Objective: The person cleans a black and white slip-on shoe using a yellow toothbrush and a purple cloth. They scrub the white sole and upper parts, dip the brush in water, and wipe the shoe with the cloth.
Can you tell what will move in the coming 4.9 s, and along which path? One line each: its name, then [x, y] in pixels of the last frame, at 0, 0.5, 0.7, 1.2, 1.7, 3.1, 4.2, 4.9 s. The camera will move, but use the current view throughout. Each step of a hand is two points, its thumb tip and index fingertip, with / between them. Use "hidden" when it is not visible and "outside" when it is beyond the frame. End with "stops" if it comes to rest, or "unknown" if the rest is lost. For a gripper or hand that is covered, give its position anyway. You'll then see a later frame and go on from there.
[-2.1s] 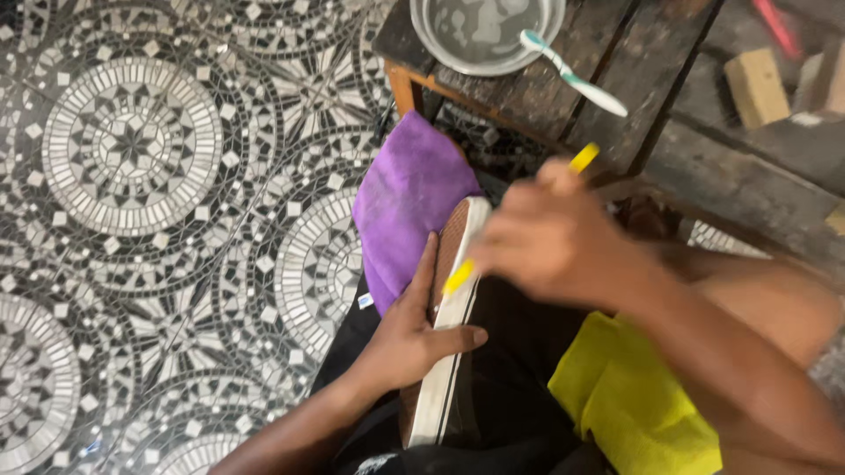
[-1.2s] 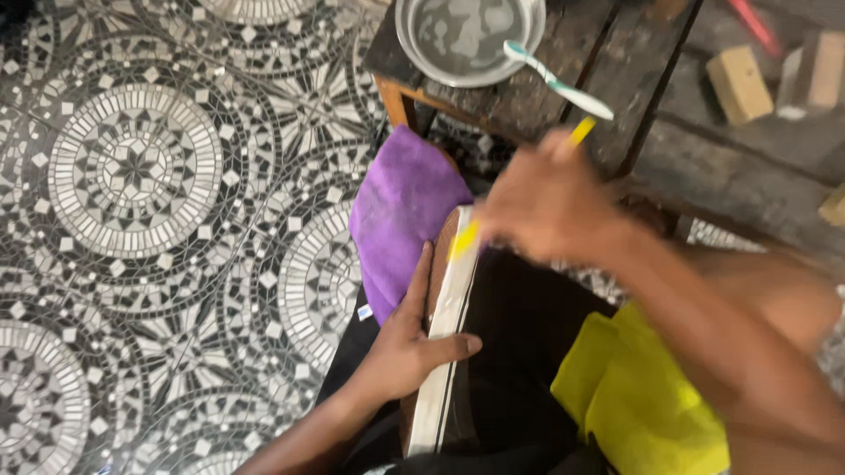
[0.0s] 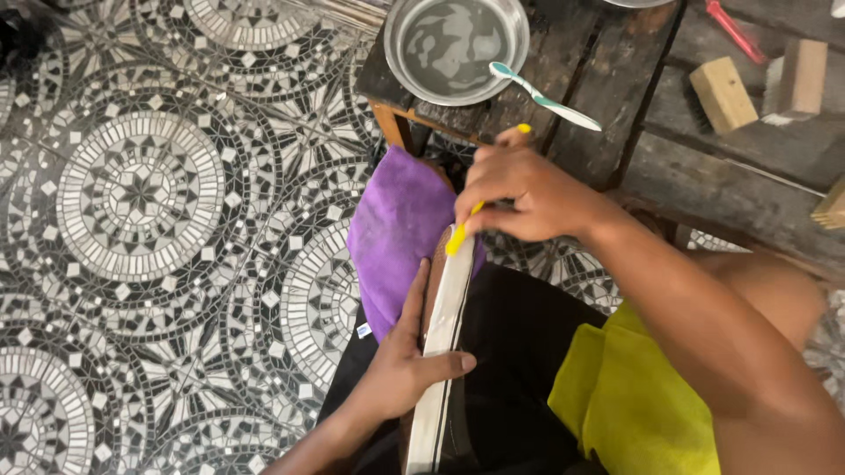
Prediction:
yellow toothbrush: [488, 189] [483, 174] [489, 163] [482, 171] [491, 197] [505, 230] [517, 205] [520, 218]
right hand: [462, 231]/[459, 229] [460, 204]/[465, 217] [461, 191]/[468, 201] [459, 195]/[480, 207] [458, 218]/[476, 232] [474, 245]/[485, 259] [488, 211]/[497, 224] [478, 228]/[500, 255]

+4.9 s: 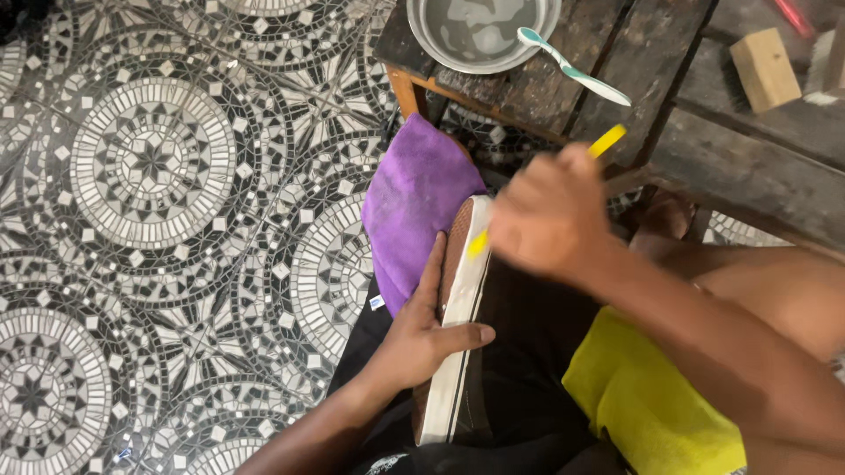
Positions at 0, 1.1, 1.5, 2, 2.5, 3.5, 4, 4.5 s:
yellow toothbrush: [545, 191] [533, 226] [522, 235] [558, 180] [522, 211] [516, 249] [553, 165] [514, 191]
right hand: [500, 201]/[522, 229] [467, 259]/[498, 258] [464, 263]/[499, 253] [493, 211]/[519, 226] [491, 224]/[508, 233] [498, 231]/[514, 255] [511, 169]/[530, 199] [486, 188]/[500, 208]

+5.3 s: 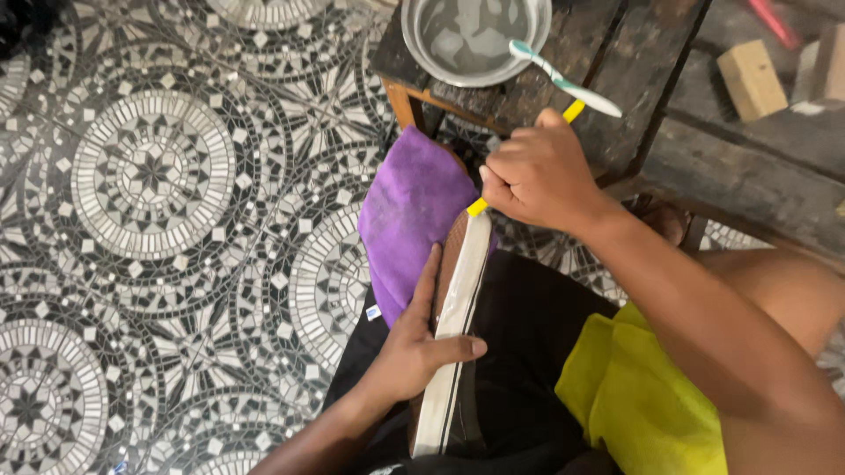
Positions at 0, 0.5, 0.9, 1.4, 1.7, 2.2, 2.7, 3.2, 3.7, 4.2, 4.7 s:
yellow toothbrush: [526, 158] [505, 196] [502, 215] [538, 171] [533, 175] [509, 199] [522, 175] [522, 178] [517, 173] [521, 164] [520, 175]
right hand: [495, 169]/[515, 195] [482, 203]/[490, 222] [475, 226]/[494, 237] [504, 182]/[514, 198] [497, 186]/[509, 205] [487, 192]/[494, 210] [498, 165]/[515, 192] [486, 174]/[515, 198] [486, 173]/[513, 195] [487, 166]/[513, 183] [494, 187]/[506, 209]

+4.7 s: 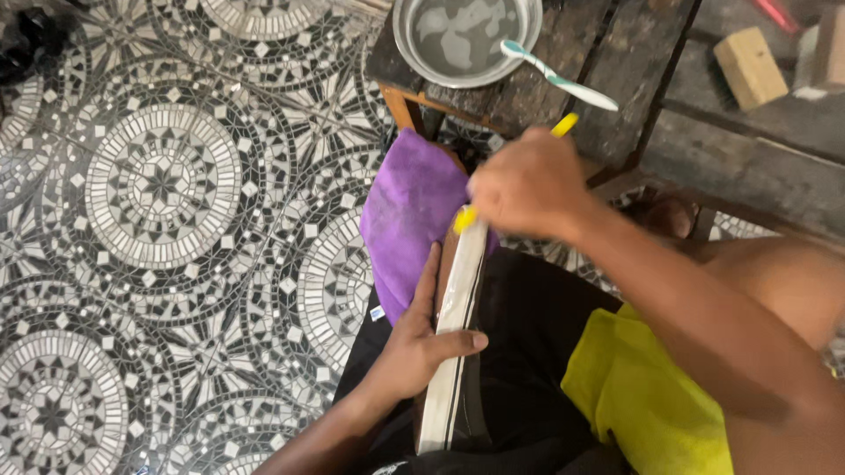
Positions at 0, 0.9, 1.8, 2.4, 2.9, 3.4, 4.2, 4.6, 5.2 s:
yellow toothbrush: [516, 173] [510, 216] [523, 228] [535, 196] [508, 217] [528, 166] [540, 151] [545, 160] [521, 236]
right hand: [490, 186]/[504, 208] [465, 220]/[496, 243] [467, 254]/[499, 252] [486, 209]/[515, 223] [476, 221]/[493, 233] [492, 171]/[512, 198] [513, 157]/[528, 187] [503, 175]/[522, 203] [450, 273]/[488, 281]

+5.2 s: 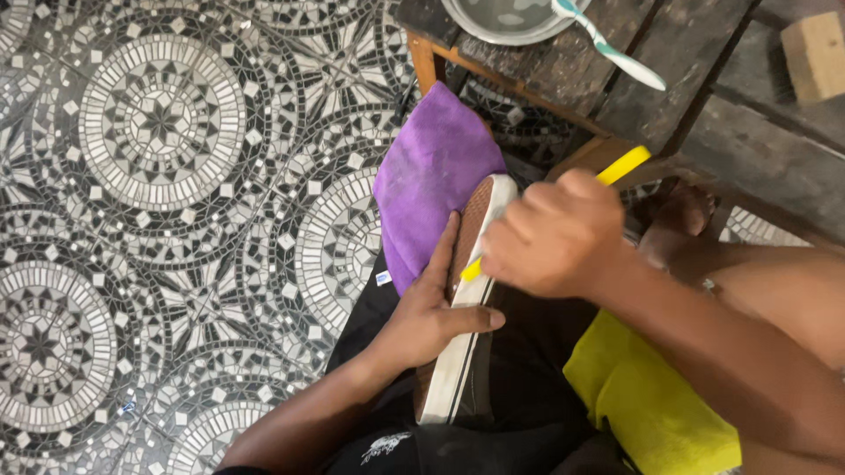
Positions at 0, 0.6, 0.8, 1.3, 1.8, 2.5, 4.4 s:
yellow toothbrush: [554, 214] [575, 227] [527, 256] [563, 248] [555, 240] [578, 187] [559, 184]
right hand: [475, 244]/[512, 258] [495, 255]/[523, 253] [469, 276]/[492, 271] [494, 256]/[520, 262] [485, 263]/[512, 258] [507, 226]/[538, 216] [496, 219]/[519, 222]

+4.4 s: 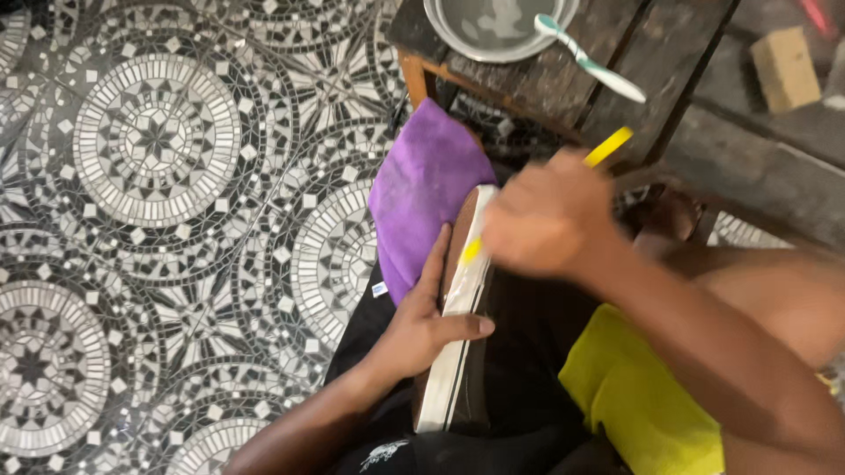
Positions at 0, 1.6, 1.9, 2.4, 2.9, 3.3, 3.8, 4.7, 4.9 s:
yellow toothbrush: [547, 195] [548, 177] [538, 175] [519, 168] [545, 141] [541, 151] [529, 177] [524, 200] [542, 167]
left hand: [497, 332]/[453, 226] [487, 326]/[447, 226] [488, 327]/[446, 227] [490, 330]/[448, 228] [491, 330]/[448, 228] [488, 330]/[447, 229] [485, 331]/[445, 230] stops
right hand: [487, 230]/[510, 233] [489, 192]/[502, 197] [489, 190]/[515, 203] [492, 178]/[510, 197] [514, 154]/[526, 180] [510, 150]/[530, 176] [495, 176]/[519, 197] [501, 200]/[512, 209] [521, 157]/[530, 182]

